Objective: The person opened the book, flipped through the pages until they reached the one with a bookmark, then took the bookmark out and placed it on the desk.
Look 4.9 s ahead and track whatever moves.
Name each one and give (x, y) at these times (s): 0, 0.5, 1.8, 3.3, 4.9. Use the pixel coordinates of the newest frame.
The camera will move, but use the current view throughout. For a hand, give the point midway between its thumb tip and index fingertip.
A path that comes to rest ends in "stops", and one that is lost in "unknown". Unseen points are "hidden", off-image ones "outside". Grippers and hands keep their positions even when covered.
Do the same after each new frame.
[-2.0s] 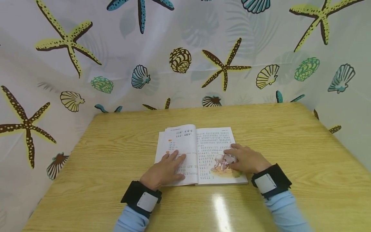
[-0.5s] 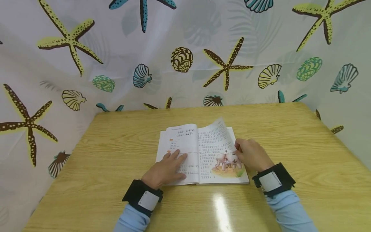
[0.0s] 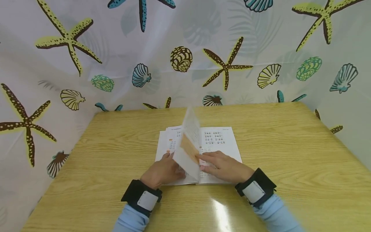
left hand: (187, 163) (180, 151) unknown
right hand: (200, 158) (198, 171) (220, 161) (234, 150) (197, 170)

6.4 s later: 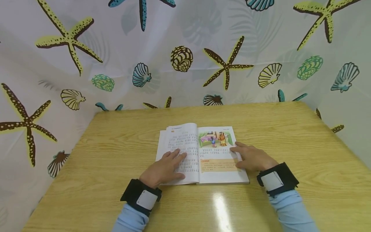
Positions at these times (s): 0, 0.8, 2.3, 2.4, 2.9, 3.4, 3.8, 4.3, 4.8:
right hand: (232, 156) (235, 153) (200, 170) (200, 169) (200, 169) (210, 162) (233, 156) (233, 156) (236, 154)

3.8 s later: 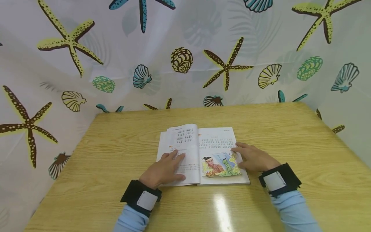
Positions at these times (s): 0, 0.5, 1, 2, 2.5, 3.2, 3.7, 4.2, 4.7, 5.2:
right hand: (233, 157) (234, 156) (236, 154) (205, 163) (202, 168) (203, 168) (227, 160) (234, 158) (237, 157) (234, 152)

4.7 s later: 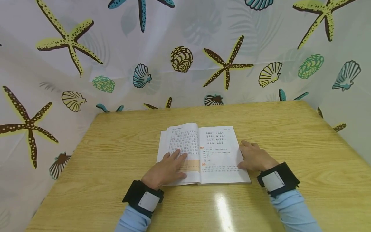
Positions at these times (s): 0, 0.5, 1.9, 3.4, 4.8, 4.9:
right hand: (237, 156) (235, 151) (201, 171) (232, 157) (234, 148) (228, 147)

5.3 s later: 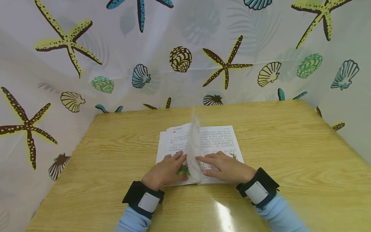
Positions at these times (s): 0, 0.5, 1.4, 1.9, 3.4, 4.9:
right hand: (200, 162) (199, 173) (203, 167) (232, 157) (236, 154) (200, 169)

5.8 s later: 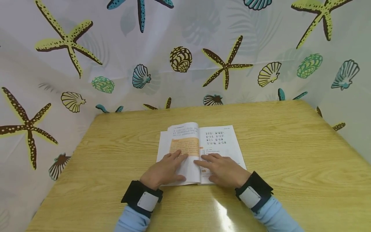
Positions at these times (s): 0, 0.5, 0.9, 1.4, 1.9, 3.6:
right hand: (203, 166) (233, 157) (235, 157) (238, 156) (237, 149) (200, 168)

